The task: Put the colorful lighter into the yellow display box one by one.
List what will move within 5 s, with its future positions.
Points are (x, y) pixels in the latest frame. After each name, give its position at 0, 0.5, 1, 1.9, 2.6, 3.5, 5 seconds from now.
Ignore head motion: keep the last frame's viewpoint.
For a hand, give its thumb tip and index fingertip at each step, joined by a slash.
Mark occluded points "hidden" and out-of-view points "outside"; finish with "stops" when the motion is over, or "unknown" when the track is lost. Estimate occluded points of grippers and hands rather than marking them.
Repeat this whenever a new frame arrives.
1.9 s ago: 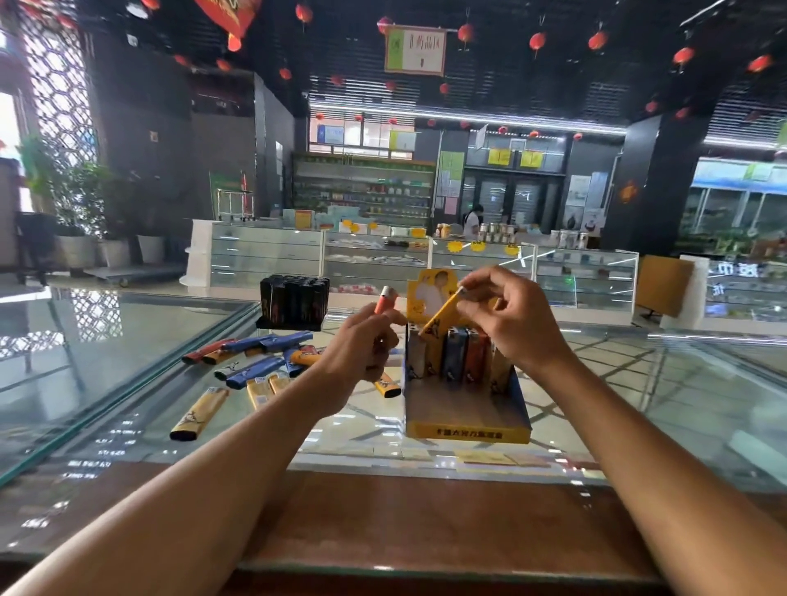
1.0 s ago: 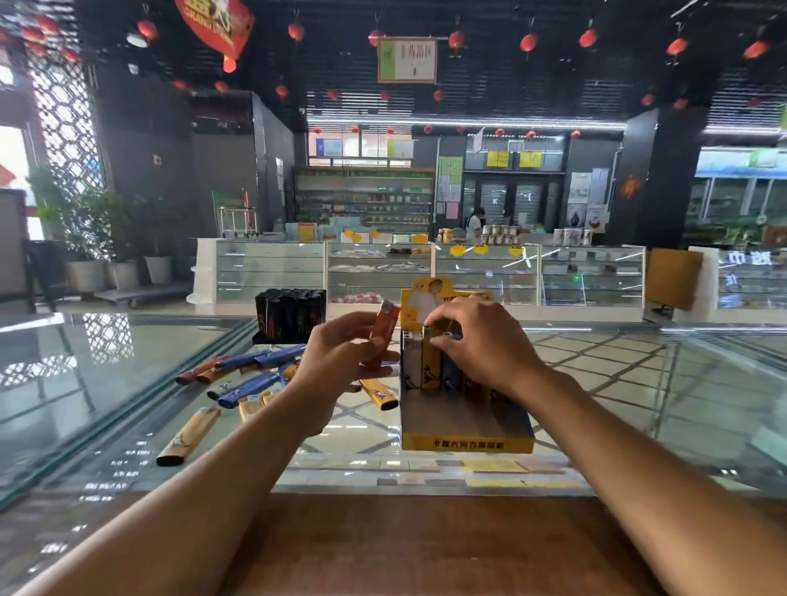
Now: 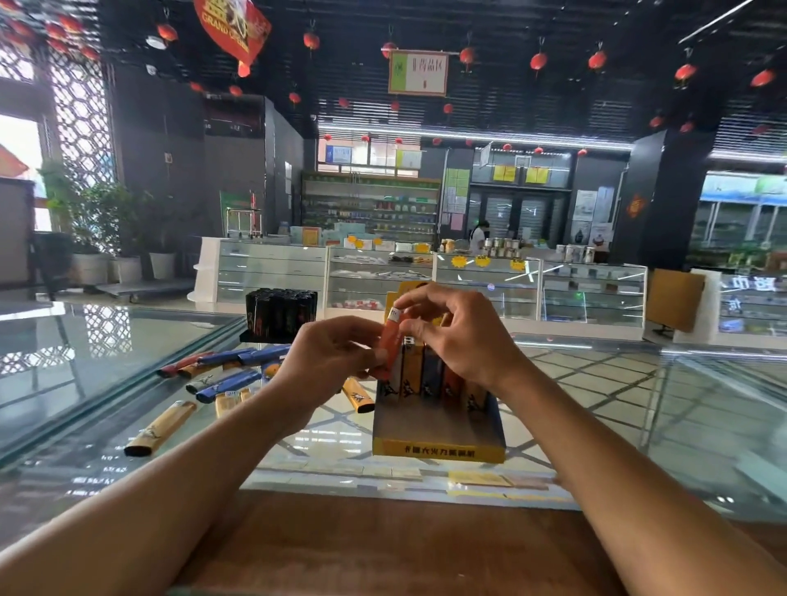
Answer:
red lighter: (389, 343) (457, 332) (456, 364) (454, 376) hidden (450, 369) (450, 369)
left hand: (386, 356)/(388, 335) (417, 414)/(407, 315) (405, 454)/(403, 323) (407, 450)/(404, 324) (300, 440)/(295, 365) (283, 420)/(258, 388) (370, 341)/(376, 331)
right hand: (403, 326)/(399, 306) (469, 309)/(461, 302) (459, 335)/(456, 322) (452, 358)/(446, 334) (411, 396)/(423, 344) (341, 417)/(355, 364) (399, 323)/(395, 295)

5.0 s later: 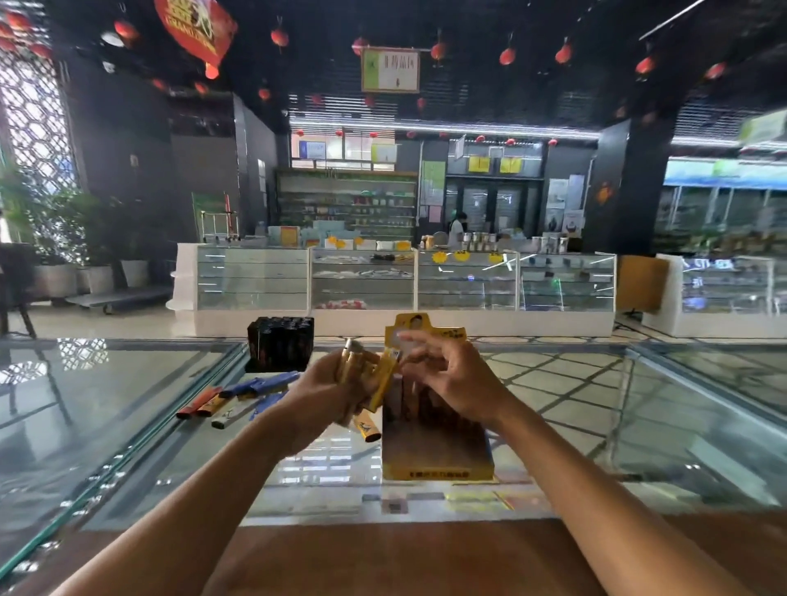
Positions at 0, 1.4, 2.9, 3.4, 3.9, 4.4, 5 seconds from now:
yellow lighter: (381, 379) (410, 391) (412, 401) stops
tan lighter: hidden (362, 369) (413, 367) (451, 359) (469, 408) (469, 410) (470, 416)
tan lighter: hidden hidden hidden (373, 392) (384, 389) (397, 389) (419, 388)
tan lighter: (348, 366) (345, 366) (355, 377) (358, 376) (364, 377) (370, 380) (377, 381)
left hand: (378, 386)/(382, 373) (366, 381)/(375, 374) (381, 376)/(379, 390) (379, 380)/(391, 380) (380, 398)/(399, 384) (393, 390)/(405, 388) (396, 381)/(405, 403)
right hand: (402, 367)/(396, 340) (413, 376)/(411, 357) (430, 361)/(428, 345) (469, 345)/(462, 327) (472, 389)/(467, 378) (465, 386)/(463, 382) (444, 373)/(442, 376)

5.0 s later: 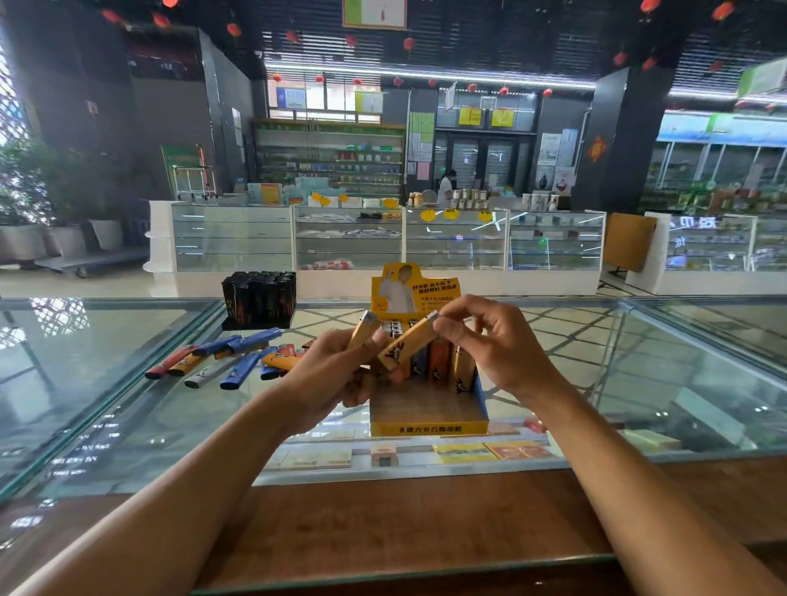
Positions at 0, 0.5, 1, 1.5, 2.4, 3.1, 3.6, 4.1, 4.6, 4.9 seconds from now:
tan lighter: (409, 340) (454, 334) (463, 364) (466, 372) (466, 379) hidden hidden hidden hidden hidden
tan lighter: (363, 334) (361, 334) (368, 337) (389, 346) (466, 341) (466, 372) (468, 375) (463, 369) (470, 377) (470, 377)
left hand: (384, 333)/(394, 357) (366, 328)/(392, 329) (369, 344)/(397, 331) (379, 363)/(408, 342) (412, 395)/(402, 319) (416, 432)/(395, 316) (418, 434)/(397, 317) (373, 441)/(344, 340) (233, 383)/(217, 344) (243, 356)/(230, 326)
right hand: (437, 324)/(434, 327) (461, 310)/(460, 300) (462, 345)/(463, 338) (464, 353)/(465, 343) (479, 326)/(471, 309) (467, 360)/(464, 336) (467, 366)/(468, 349) (451, 394)/(461, 342) (280, 384)/(302, 321) (247, 375)/(277, 320)

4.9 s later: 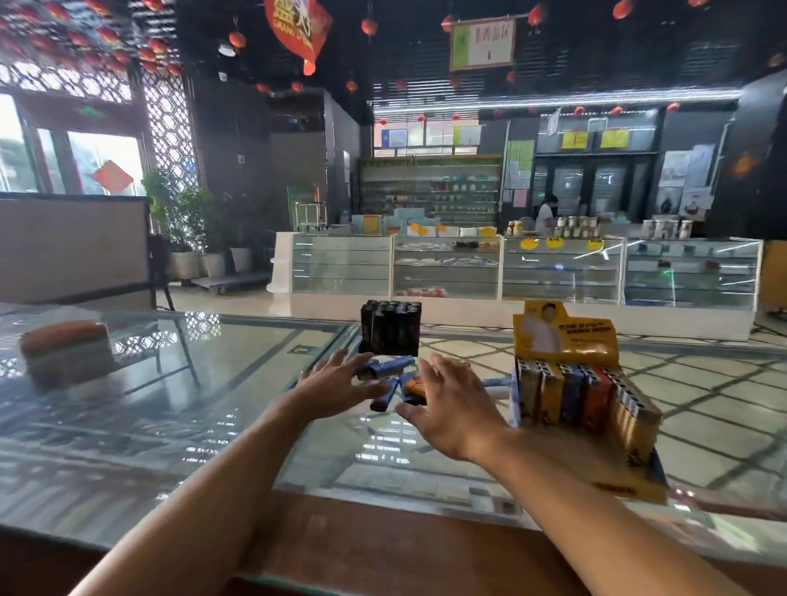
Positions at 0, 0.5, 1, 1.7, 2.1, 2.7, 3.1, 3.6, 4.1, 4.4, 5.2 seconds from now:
blue lighter: hidden hidden hidden hidden hidden hidden (513, 384) (581, 351) (597, 355) (597, 346) (575, 401)
blue lighter: hidden hidden hidden hidden hidden hidden hidden (505, 357) (519, 372) stops
pale gray lighter: hidden hidden hidden hidden (360, 388) (369, 395) (476, 383) (469, 353) (479, 366) stops
left hand: (394, 382)/(373, 352) (371, 398)/(378, 374) (385, 415)/(378, 377) (372, 420)/(370, 377) (369, 416)/(366, 389) (401, 404)/(371, 415) (528, 397)/(509, 408) (496, 364)/(487, 371) (514, 378)/(504, 380) (510, 380)/(502, 386) (508, 375)/(500, 372)
right hand: (399, 401)/(421, 351) (399, 411)/(417, 370) (401, 410)/(418, 372) (402, 411)/(418, 372) (403, 411)/(418, 374) (433, 403)/(437, 364) (526, 380)/(520, 364) (605, 330)/(597, 328) (612, 333)/(609, 325) (613, 328)/(608, 320) (562, 377)/(560, 356)

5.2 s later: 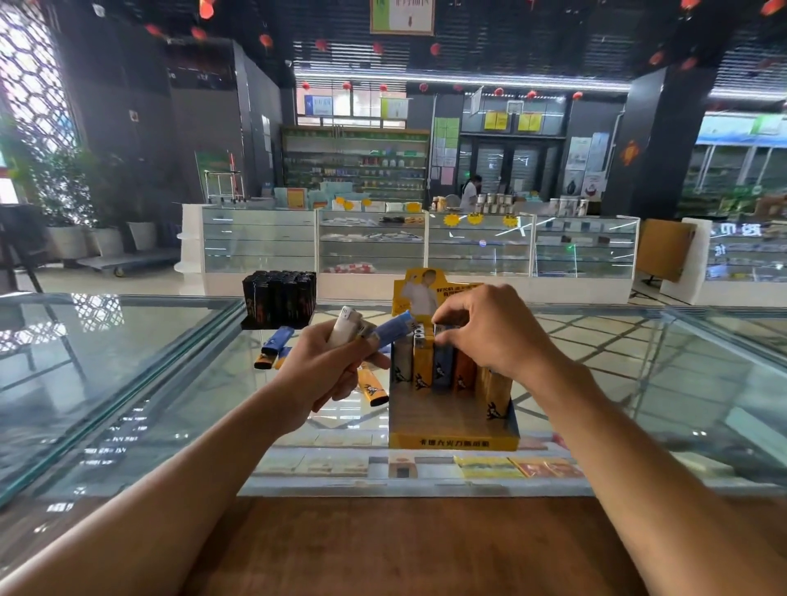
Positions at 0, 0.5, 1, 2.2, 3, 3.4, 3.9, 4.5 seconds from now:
blue lighter: (390, 331) (397, 334) (408, 333) (440, 363) (445, 366) (444, 374) stops
yellow lighter: hidden hidden hidden (381, 335) (391, 340) (398, 339) (397, 341) (422, 367)
pale gray lighter: (344, 329) (350, 331) (351, 331) (356, 334) (358, 334) (361, 336) (361, 331) (374, 333)
red lighter: (322, 399) hidden hidden (343, 390) (343, 390) (341, 393) (341, 394) (346, 388)
left hand: (376, 338)/(373, 336) (383, 338)/(381, 342) (388, 343)/(380, 349) (388, 337)/(387, 350) (386, 342)/(389, 344) (390, 342)/(392, 352) (382, 328)/(389, 354) (375, 330)/(386, 347)
right hand: (433, 337)/(432, 316) (435, 350)/(441, 328) (440, 318)/(431, 310) (443, 349)/(436, 327) (449, 351)/(440, 332) (436, 349)/(436, 336) (426, 327)/(420, 315) (421, 346)/(417, 322)

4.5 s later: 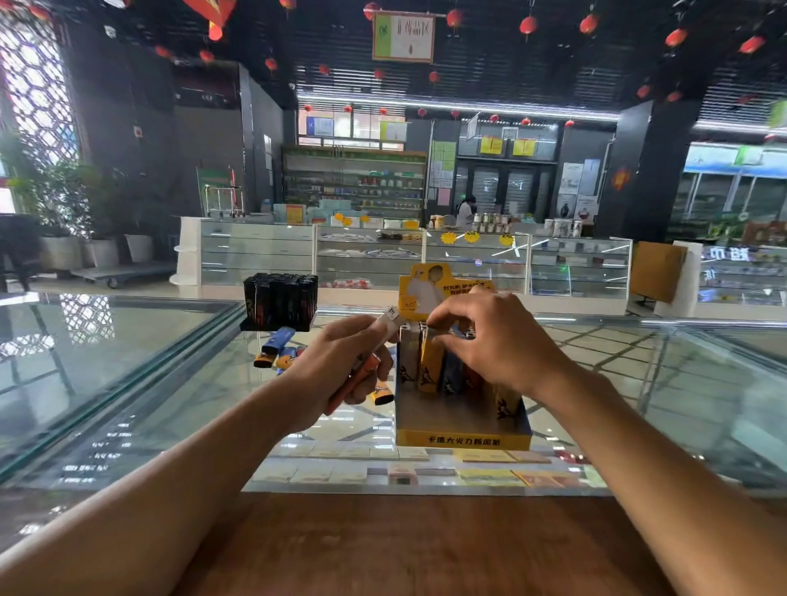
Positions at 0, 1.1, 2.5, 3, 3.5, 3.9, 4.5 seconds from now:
pale gray lighter: (382, 326) (414, 331) (412, 330) (409, 359) stops
red lighter: (352, 383) (353, 384) (352, 336) (363, 330) (375, 330) (392, 318) (491, 327)
left hand: (383, 324)/(393, 343) (395, 334)/(398, 356) (356, 313)/(365, 318) (366, 339)/(380, 320) (377, 341)/(391, 321) (387, 339)/(393, 327) (432, 433)/(429, 317)
right hand: (430, 342)/(426, 317) (437, 341)/(416, 297) (418, 316)/(413, 294) (403, 328)/(404, 311) (408, 339)/(400, 313) (422, 304)/(414, 296) (505, 310)/(499, 294)

